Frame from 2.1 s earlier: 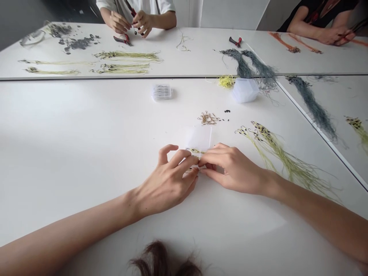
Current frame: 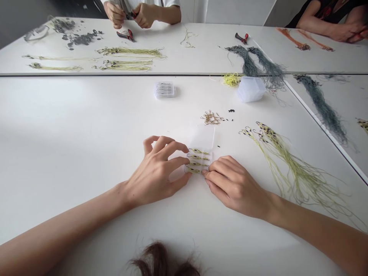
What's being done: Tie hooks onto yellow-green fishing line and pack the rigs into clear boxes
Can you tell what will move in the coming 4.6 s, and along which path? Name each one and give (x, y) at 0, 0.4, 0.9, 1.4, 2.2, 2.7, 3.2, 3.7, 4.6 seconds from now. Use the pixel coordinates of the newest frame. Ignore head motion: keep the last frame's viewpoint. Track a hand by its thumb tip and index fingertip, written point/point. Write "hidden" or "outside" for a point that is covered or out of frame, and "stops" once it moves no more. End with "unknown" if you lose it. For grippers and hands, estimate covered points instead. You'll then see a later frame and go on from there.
left hand: (189, 170)/(191, 168) (188, 169)/(184, 173) (188, 169)/(189, 168) (184, 174)/(190, 169) (185, 173)/(194, 167) (185, 166)/(189, 170) (180, 166)/(192, 174) (180, 165)/(189, 168) (183, 169)/(189, 166)
right hand: (213, 180)/(210, 186) (213, 180)/(210, 186) (212, 180)/(210, 185) (212, 180)/(210, 185) (211, 179)/(210, 185) (212, 179)/(211, 185) (212, 179)/(211, 187) (211, 179)/(210, 186) (213, 177)/(206, 178)

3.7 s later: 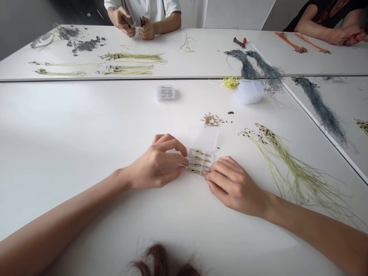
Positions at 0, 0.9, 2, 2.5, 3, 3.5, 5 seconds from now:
clear plastic box packed with rigs: (199, 160) (199, 160) (198, 157) (195, 156) (193, 155) (153, 84) (161, 82)
stack of empty clear boxes: (250, 93) (250, 93) (250, 93) (250, 93) (250, 93) (250, 93) (244, 87)
left hand: (181, 167)/(189, 169) (184, 170)/(189, 167) (178, 160)/(178, 162) (188, 164)/(198, 149) (189, 169)/(193, 141) (156, 90)/(153, 72) (243, 89)/(243, 82)
right hand: (211, 180)/(210, 186) (213, 178)/(206, 178) (213, 165)/(204, 163) (209, 165)/(201, 164) (217, 163)/(211, 145) (218, 165)/(210, 148) (219, 160)/(211, 149)

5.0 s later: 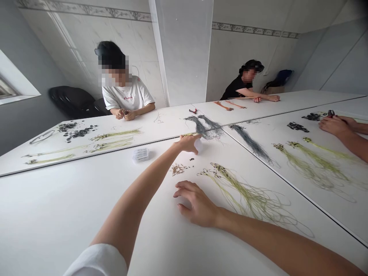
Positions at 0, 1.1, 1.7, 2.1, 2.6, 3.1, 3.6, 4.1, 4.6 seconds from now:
stack of empty clear boxes: (197, 145) (161, 146) stops
empty clear hinged box: (196, 140) (160, 142) (179, 194) (177, 198) (179, 193) (181, 201) (184, 200) (183, 202) (166, 219)
left hand: (196, 146)/(196, 142) (162, 144)/(162, 139) (177, 205)/(182, 175) (176, 209)/(173, 179) (173, 206)/(173, 182) (168, 210)/(178, 192) (169, 211)/(181, 195) (165, 202)/(172, 193) (157, 192)/(168, 188)
right hand: (181, 207)/(174, 199) (178, 210)/(171, 203) (183, 184)/(170, 181) (184, 186)/(170, 181) (183, 183)/(175, 186) (175, 199)/(175, 184) (176, 206)/(176, 184) (180, 210)/(174, 184) (177, 218)/(168, 201)

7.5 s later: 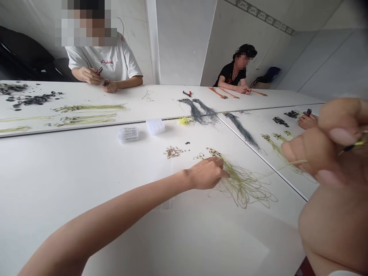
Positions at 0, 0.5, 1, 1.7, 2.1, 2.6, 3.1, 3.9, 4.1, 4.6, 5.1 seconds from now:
yellow-green fishing line rig: hidden hidden (221, 190) (193, 196) (194, 198) (196, 200) (200, 202) (198, 199) (197, 199) (196, 193) (196, 198)
small brass swivel clip: hidden hidden hidden hidden hidden hidden hidden hidden hidden (172, 162) (178, 173)
left hand: (221, 177)/(228, 179) (220, 162)/(219, 168) (209, 165)/(214, 167) (171, 178)/(179, 172) (172, 179)/(179, 180) (169, 170)/(172, 171) (175, 156)/(178, 156) (170, 153)/(170, 157) (170, 153)/(169, 157) (171, 162)/(173, 167) (175, 171)/(177, 176)

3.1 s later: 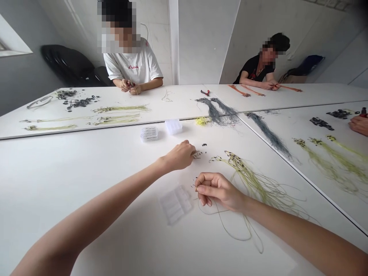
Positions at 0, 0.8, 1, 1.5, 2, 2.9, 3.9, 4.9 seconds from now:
yellow-green fishing line rig: (219, 210) (216, 206) (215, 206) (214, 199) (214, 205) (215, 206) (217, 210) (218, 210)
small brass swivel clip: hidden hidden hidden (189, 163) (195, 176) (196, 177) (198, 177) (197, 181)
left hand: (192, 156)/(195, 157) (187, 153)/(187, 156) (187, 152)/(186, 156) (189, 164)/(190, 168) (193, 174)/(194, 179) (195, 172)/(196, 182) (197, 180)/(197, 175) (193, 182)/(198, 185)
right hand: (199, 190)/(199, 190) (197, 188)/(197, 189) (198, 187)/(197, 188) (204, 172)/(203, 173) (203, 186)/(201, 188) (204, 182)/(202, 185) (203, 179)/(202, 182) (199, 187)/(198, 187)

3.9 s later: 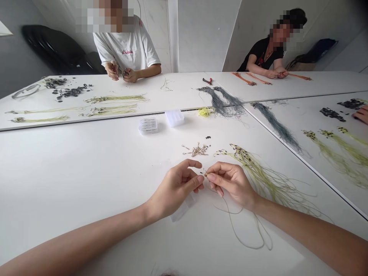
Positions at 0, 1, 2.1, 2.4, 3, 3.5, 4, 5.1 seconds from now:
yellow-green fishing line rig: (228, 211) (229, 211) (230, 211) (229, 213) (220, 224) (220, 221) (217, 212) (214, 216)
left hand: (204, 177)/(203, 171) (199, 180)/(204, 183) (201, 181)/(208, 180) (198, 179)/(202, 183) (196, 170)/(196, 177) (195, 171)/(196, 176) (195, 169)/(195, 177) (199, 177)/(202, 183)
right hand: (210, 176)/(209, 179) (206, 185)/(204, 185) (207, 183)/(206, 189) (206, 184)/(204, 189) (203, 192)/(205, 198) (213, 176)/(216, 182) (212, 175)/(207, 171) (209, 177)/(210, 180)

